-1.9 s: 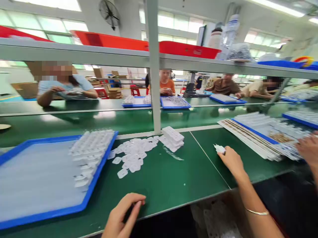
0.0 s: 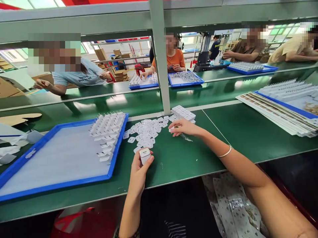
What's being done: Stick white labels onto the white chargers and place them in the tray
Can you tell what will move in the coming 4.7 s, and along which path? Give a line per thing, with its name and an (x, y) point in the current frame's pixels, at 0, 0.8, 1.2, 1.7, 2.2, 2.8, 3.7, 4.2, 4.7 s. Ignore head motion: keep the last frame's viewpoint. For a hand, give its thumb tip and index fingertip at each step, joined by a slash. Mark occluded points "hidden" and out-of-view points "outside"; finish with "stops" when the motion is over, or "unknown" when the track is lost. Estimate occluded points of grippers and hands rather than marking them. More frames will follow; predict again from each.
white charger: (145, 156) (157, 146) (163, 133) (162, 135) (166, 139) (166, 140) stops
white square label: (172, 130) (174, 129) (173, 127) (170, 132) (169, 137) stops
left hand: (153, 156)/(149, 150) (165, 148)/(162, 141) (170, 133)/(169, 129) (165, 137)/(166, 131) (170, 144)/(170, 134) (170, 144)/(171, 134) (169, 146)/(172, 136) (170, 145)/(172, 135) (172, 144)/(173, 136)
right hand: (170, 133)/(169, 130) (171, 126)/(171, 128) (171, 125)/(172, 125) (169, 130)/(172, 133) (168, 134)/(173, 138) (167, 135)/(173, 139) (167, 136)/(176, 138) stops

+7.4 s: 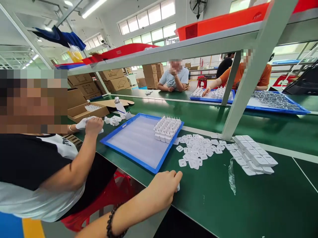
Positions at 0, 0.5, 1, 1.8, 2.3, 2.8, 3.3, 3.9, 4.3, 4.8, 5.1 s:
white charger: (177, 187) (152, 134) hidden hidden hidden hidden hidden hidden hidden hidden hidden
white charger: hidden hidden (269, 199) (185, 173) (187, 174) (189, 175) (188, 175) (177, 177) (182, 175) stops
white square label: hidden hidden hidden hidden hidden hidden (204, 154) (189, 170) (190, 168) (189, 171) (189, 171)
left hand: (170, 190)/(177, 187) (156, 133)/(155, 130) (184, 163)/(187, 145) (189, 178)/(190, 172) (190, 178)/(191, 173) (191, 179)/(192, 174) (191, 179)/(191, 172) (190, 178)/(184, 179) (188, 181)/(187, 170) (190, 182)/(191, 172) (190, 183)/(192, 172)

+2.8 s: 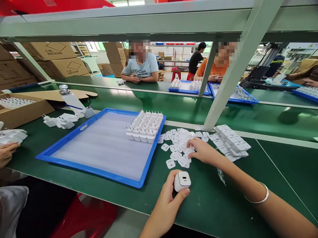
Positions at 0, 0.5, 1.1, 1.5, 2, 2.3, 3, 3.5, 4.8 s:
white charger: (182, 181) (181, 181) (169, 188) (176, 185) (178, 186) (178, 186) (178, 187) (179, 189) (183, 189)
white square label: hidden (192, 151) (184, 177) (187, 176) (187, 181) (186, 180) (186, 183) (187, 185) (190, 186)
left hand: (186, 186)/(185, 177) (186, 186)/(183, 176) (185, 184)/(176, 186) (184, 192)/(180, 175) (188, 193)/(186, 177) (188, 193)/(186, 178) (184, 190)/(185, 182) (185, 196)/(187, 182) (194, 202)/(191, 184)
right hand: (189, 157)/(188, 149) (193, 155)/(191, 150) (180, 182)/(184, 184) (188, 178)/(193, 183) (185, 181)/(192, 186) (183, 181)/(191, 185) (181, 187)/(189, 180) (183, 189)/(191, 182) (189, 189)/(192, 181)

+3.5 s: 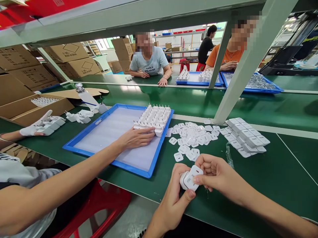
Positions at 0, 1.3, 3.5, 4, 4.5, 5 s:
white charger: (186, 180) (189, 181) hidden hidden (150, 136) (150, 135)
left hand: (191, 188)/(194, 175) (201, 194)/(198, 177) unknown
right hand: (189, 181)/(198, 174) (196, 181)/(199, 174) (263, 127)/(255, 127) (253, 135)/(243, 135) (246, 141)/(235, 141) (241, 146)/(231, 147)

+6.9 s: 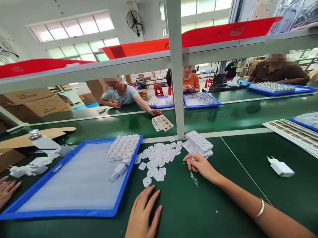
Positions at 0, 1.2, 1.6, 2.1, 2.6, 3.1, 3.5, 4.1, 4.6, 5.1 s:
white charger: (281, 168) (274, 157) (175, 179) (164, 190) (168, 195) (169, 194) (166, 193) (167, 196) stops
white square label: hidden hidden hidden (179, 176) (172, 193) (177, 175) (172, 189) (170, 192) stops
right hand: (188, 160)/(184, 163) (269, 153)/(275, 150) (176, 189)/(171, 168) (175, 179)/(175, 176) (172, 193)/(172, 190) (175, 177)/(180, 178) (172, 187)/(178, 191) (170, 191)/(177, 196) stops

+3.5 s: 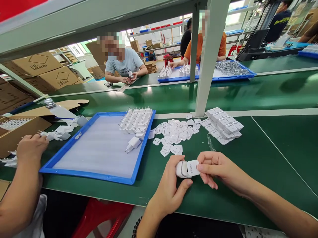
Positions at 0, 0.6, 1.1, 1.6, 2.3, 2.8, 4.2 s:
white charger: (183, 169) (184, 172) (185, 173) (185, 173) (186, 174) (187, 176) (175, 186)
white square label: (193, 168) (190, 171) (191, 172) (191, 172) (192, 173) (191, 175) (176, 187)
left hand: (188, 178)/(186, 160) (189, 180)/(190, 164) (189, 180)/(191, 165) (190, 182)/(191, 165) (191, 183)/(192, 165) (188, 185)/(192, 168) (168, 177)/(185, 187)
right hand: (195, 167)/(200, 170) (192, 171)/(198, 175) (192, 170)/(199, 175) (192, 171)/(200, 175) (193, 174)/(202, 176) (195, 162)/(202, 177) (190, 162)/(194, 176)

